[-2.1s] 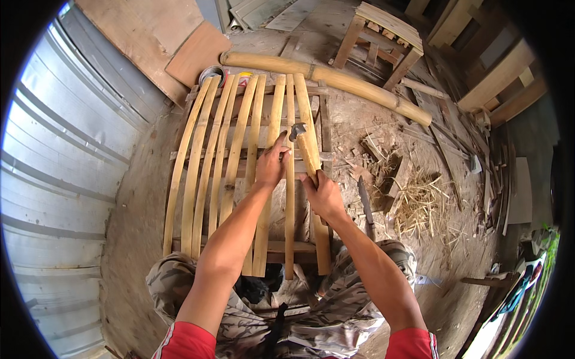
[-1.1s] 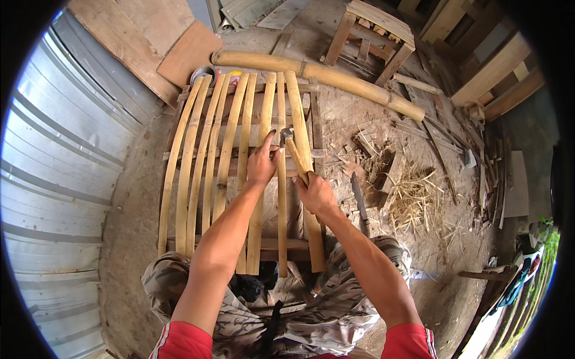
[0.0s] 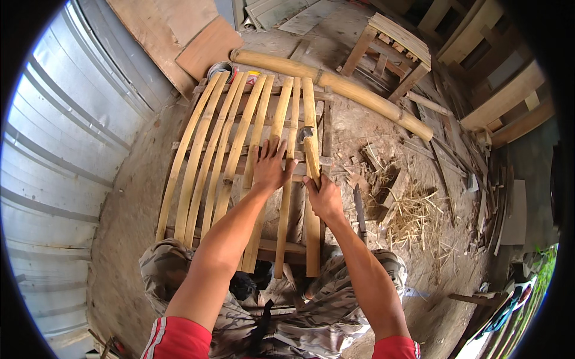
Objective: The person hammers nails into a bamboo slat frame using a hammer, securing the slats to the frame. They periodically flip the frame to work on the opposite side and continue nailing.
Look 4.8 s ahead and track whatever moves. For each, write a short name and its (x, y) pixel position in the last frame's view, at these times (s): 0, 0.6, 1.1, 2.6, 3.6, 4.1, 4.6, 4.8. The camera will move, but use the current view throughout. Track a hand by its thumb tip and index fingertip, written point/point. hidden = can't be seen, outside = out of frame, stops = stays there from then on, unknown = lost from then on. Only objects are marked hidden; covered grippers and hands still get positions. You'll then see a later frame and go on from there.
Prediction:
claw hammer with wooden handle: (311, 153) (308, 157) (310, 161) (312, 154) (315, 161) (311, 167) (308, 157) (308, 166)
left hand: (293, 159)/(286, 144) (294, 156)/(293, 154) (293, 155)/(293, 154) (296, 170)/(282, 148) (295, 184)/(284, 178) stops

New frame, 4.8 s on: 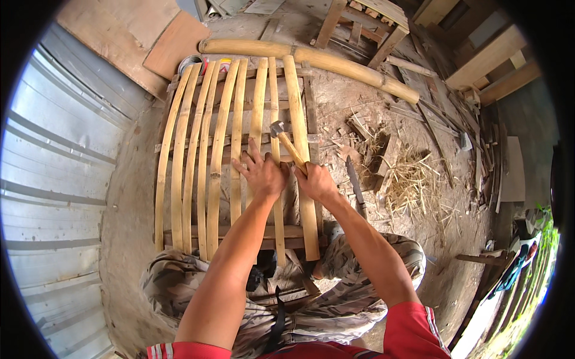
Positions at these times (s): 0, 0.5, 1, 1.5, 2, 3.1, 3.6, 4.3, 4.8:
claw hammer with wooden handle: (289, 147) (308, 135) (287, 156) (283, 151) (288, 152) (293, 125) (296, 138) (300, 133) (293, 136)
left hand: (283, 166)/(266, 160) (283, 163)/(262, 154) (281, 168)/(259, 156) (279, 171)/(259, 173) (276, 170)/(261, 173) (279, 161)/(261, 141) (280, 160)/(261, 141) (283, 161)/(269, 142) (282, 162)/(268, 144)
right hand: (293, 169)/(306, 173) (313, 159)/(329, 159) (304, 165)/(310, 148) (297, 161)/(305, 147) (300, 162)/(307, 147) (296, 150)/(310, 156) (295, 162)/(307, 165) (298, 156)/(313, 165) (293, 159)/(306, 166)

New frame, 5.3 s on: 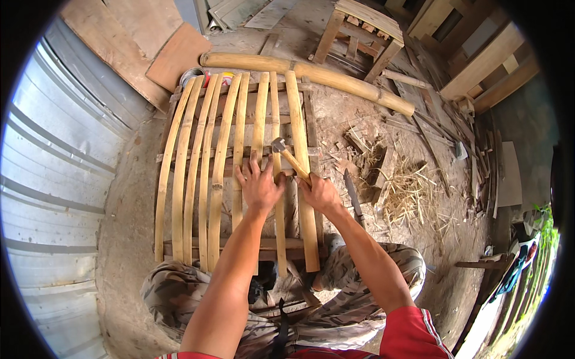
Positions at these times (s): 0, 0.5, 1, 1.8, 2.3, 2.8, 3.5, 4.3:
claw hammer with wooden handle: (292, 162) (293, 157) (291, 148) (300, 155) (296, 151) (302, 155) (293, 151) (292, 149)

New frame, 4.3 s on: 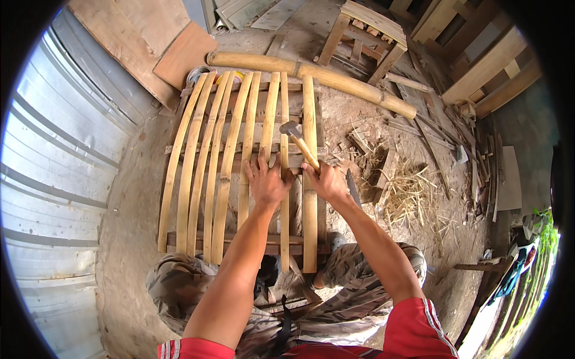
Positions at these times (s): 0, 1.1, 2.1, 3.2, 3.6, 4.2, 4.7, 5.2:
claw hammer with wooden handle: (303, 147) (327, 176) (321, 192) (318, 192) (323, 186) (328, 184) stops
narrow bamboo slat: (284, 164) (287, 171) (289, 183) (289, 178) (289, 201) stops
left hand: (290, 173)/(280, 154) (294, 171)/(286, 150) (299, 236)/(292, 205) (300, 240)/(296, 207) (256, 214)/(251, 209) (254, 264)/(254, 261) (265, 266)/(262, 262) (262, 267)/(263, 264)
right hand: (305, 170)/(320, 177) (317, 212)/(332, 212) (304, 220)/(310, 218) (303, 221)/(310, 221) (303, 214)/(311, 212) (305, 206)/(314, 207) (307, 209)/(316, 209) (307, 211)/(317, 211)

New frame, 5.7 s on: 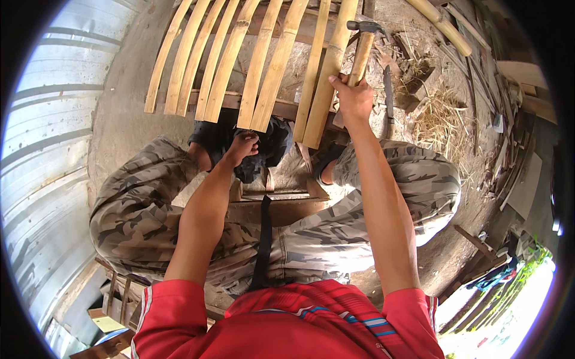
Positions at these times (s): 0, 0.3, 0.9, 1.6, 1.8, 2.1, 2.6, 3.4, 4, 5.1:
claw hammer with wooden handle: (362, 54) (354, 50) (372, 62) (371, 74) (355, 80) (351, 88) (336, 150) (326, 168) (366, 99) (346, 87)
narrow bamboo slat: (315, 56) (315, 56) (315, 56) (315, 56) (315, 56) (316, 29) (316, 24) (315, 27) (315, 28) (314, 32)
left hand: (257, 137)/(258, 139) (252, 160)/(252, 157) (304, 113)/(299, 107) (320, 104)/(321, 99) (312, 99)/(311, 94) (308, 101)/(305, 99) (309, 95)/(311, 89) (309, 99)/(311, 96) (311, 97)/(314, 91) (306, 116)/(304, 112)
right hand: (329, 78)/(343, 85) (321, 75)/(336, 81) (339, 86)/(343, 91) (333, 101)/(341, 104) (327, 110)/(333, 112) (324, 122)/(336, 117) (349, 166)/(366, 155) (341, 181)/(360, 167) (356, 132)/(373, 136) (321, 116)/(331, 118)

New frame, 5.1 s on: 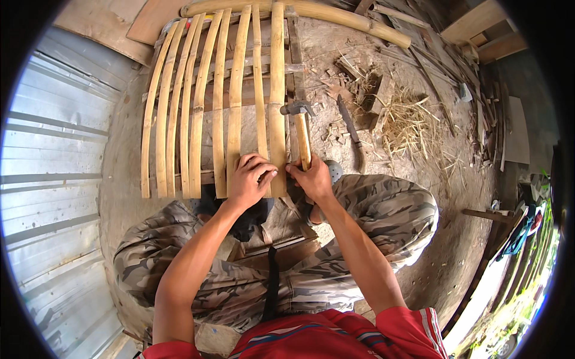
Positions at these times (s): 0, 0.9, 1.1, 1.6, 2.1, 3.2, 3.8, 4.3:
claw hammer with wooden handle: (302, 135) (309, 169) (309, 180) (305, 185) (310, 188) (310, 180) (315, 194) (306, 188)
left hand: (275, 172)/(273, 169) (278, 170)/(278, 166) (277, 170)/(277, 166) (277, 172)/(277, 166) (276, 171)/(277, 167) (276, 145)/(273, 136) (296, 131)/(272, 97) (293, 130)/(270, 97)
right hand: (288, 167)/(298, 165) (304, 198)/(319, 201) (307, 206)/(322, 209) (307, 211)/(318, 212) (305, 210)/(317, 212) (309, 205)/(319, 209) (306, 213)/(315, 212) (305, 209)/(316, 212)

